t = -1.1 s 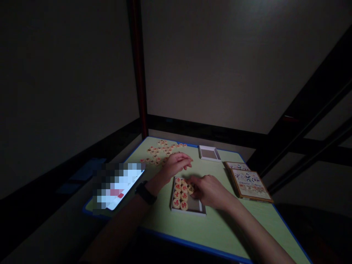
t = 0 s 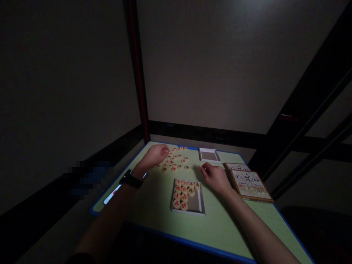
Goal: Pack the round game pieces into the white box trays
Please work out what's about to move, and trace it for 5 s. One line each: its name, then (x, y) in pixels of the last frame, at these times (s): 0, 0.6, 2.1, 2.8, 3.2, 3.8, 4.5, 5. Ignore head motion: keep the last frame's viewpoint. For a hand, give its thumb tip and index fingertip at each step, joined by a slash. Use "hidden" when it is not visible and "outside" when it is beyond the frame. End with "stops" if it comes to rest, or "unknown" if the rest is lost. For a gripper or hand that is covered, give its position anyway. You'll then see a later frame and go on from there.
round wooden chess piece with black character: (186, 167) (186, 167) (187, 167) (201, 166) (200, 166) (201, 167) (198, 189) (197, 192)
left hand: (166, 153)/(168, 154) (155, 166)/(158, 164) (179, 157)/(182, 156) (199, 186)/(198, 186) (199, 200)/(199, 198) (200, 196)/(199, 193) (182, 171)/(186, 170) (182, 174)/(182, 175)
right hand: (200, 167)/(202, 171) (202, 169)/(204, 172) (191, 171)/(186, 166) (202, 167)/(197, 163) (201, 167)/(198, 165) (201, 168)/(199, 164) (202, 192)/(196, 190) (200, 196)/(193, 189)

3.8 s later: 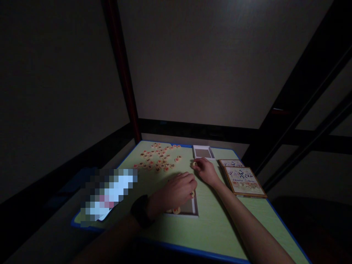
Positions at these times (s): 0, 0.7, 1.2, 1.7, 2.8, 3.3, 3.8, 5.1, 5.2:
round wooden chess piece with black character: (195, 165) (191, 190) stops
round wooden chess piece with black character: hidden hidden hidden hidden hidden (152, 147) (167, 147) (181, 169) (182, 170)
left hand: (193, 196)/(192, 193) (174, 171)/(178, 170) (174, 174)/(174, 176) (181, 180)/(178, 186) (184, 178)/(182, 182) (183, 177)/(178, 182) (163, 151)/(165, 156) (182, 162)/(181, 168) (180, 159)/(181, 166)
right hand: (194, 166)/(192, 162) (195, 192)/(189, 191) (193, 195)/(186, 189) (186, 169)/(184, 172) (169, 155)/(164, 154) (154, 152)/(152, 154) (167, 152)/(163, 148) (183, 171)/(178, 167) (183, 172)/(178, 166)

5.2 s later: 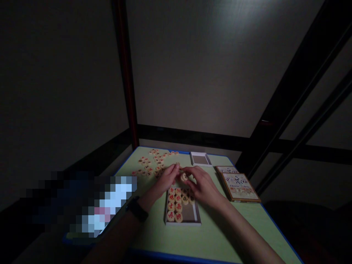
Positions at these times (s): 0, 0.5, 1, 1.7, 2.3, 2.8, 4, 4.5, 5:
round wooden chess piece with black character: (184, 177) (186, 212) (186, 209) stops
left hand: (183, 166)/(182, 172) (179, 164)/(180, 170) (180, 167)/(181, 172) (179, 168)/(181, 172) (178, 169)/(180, 173) (167, 165)/(170, 170) (134, 172)/(138, 171) (138, 169)/(140, 172) (142, 173)/(145, 174)
right hand: (185, 179)/(181, 173) (188, 217)/(183, 214) (190, 210)/(181, 207) (192, 212)/(182, 207) (193, 185)/(196, 186) (197, 179)/(200, 187) (194, 181)/(197, 189) stops

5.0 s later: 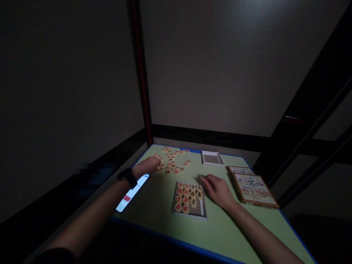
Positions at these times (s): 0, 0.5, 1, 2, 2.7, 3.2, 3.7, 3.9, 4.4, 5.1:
round wooden chess piece with black character: (159, 164) (196, 178) (206, 172) (206, 177) (206, 180) (201, 201) stops
left hand: (155, 168)/(157, 169) (196, 181)/(200, 177) (201, 193)/(203, 193) (202, 205)/(202, 202) (198, 201)/(199, 199) (181, 171)/(182, 173) (183, 173)/(184, 175) (184, 173)/(184, 176) (197, 190)/(196, 185) (198, 190)/(198, 187)
right hand: (201, 179)/(205, 187) (202, 179)/(197, 170) (209, 174)/(207, 169) (207, 175)/(208, 174) (203, 187)/(202, 179) (196, 209)/(200, 203) (221, 220)/(221, 225) (218, 214)/(222, 222) (208, 181)/(206, 177) (204, 188)/(203, 184)

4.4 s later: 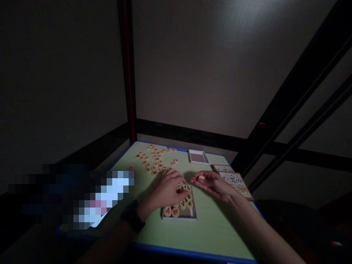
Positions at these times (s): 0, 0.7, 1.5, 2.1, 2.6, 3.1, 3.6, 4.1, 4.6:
left hand: (186, 191)/(186, 186) (188, 191)/(187, 188) (176, 176)/(178, 181) (177, 175)/(178, 181) (185, 207)/(182, 192) (191, 215)/(186, 194) (183, 202)/(183, 189) (153, 170)/(153, 168) (155, 172)/(159, 168)
right hand: (198, 181)/(196, 177) (196, 189)/(193, 184) (188, 215)/(185, 203) (193, 210)/(186, 201) (195, 211)/(190, 202) (194, 211)/(191, 203) (191, 204)/(194, 198) (193, 180)/(194, 181) (191, 181)/(193, 182)

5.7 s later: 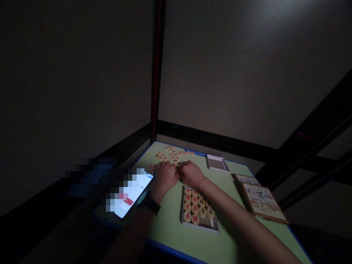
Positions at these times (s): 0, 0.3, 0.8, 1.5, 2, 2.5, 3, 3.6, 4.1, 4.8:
round wooden chess piece with black character: hidden hidden (179, 167) (194, 173) (195, 174) (195, 172) (195, 173) (203, 195) (212, 220) (212, 223)
left hand: (175, 172)/(174, 173) (176, 172)/(174, 172) (174, 170)/(174, 170) (195, 172)/(193, 171) (197, 170)/(195, 172) (196, 168)/(193, 171) (197, 169)/(195, 173) (198, 176)/(197, 171) (201, 180)/(200, 171) (198, 177)/(197, 170)
right hand: (180, 175)/(180, 174) (181, 175)/(180, 175) (180, 172)/(181, 172) (193, 176)/(191, 174) (195, 178)/(192, 172) (196, 176)/(192, 171) (197, 176)/(191, 171) (194, 179)/(188, 170) (212, 225)/(205, 213) (208, 234)/(207, 222)

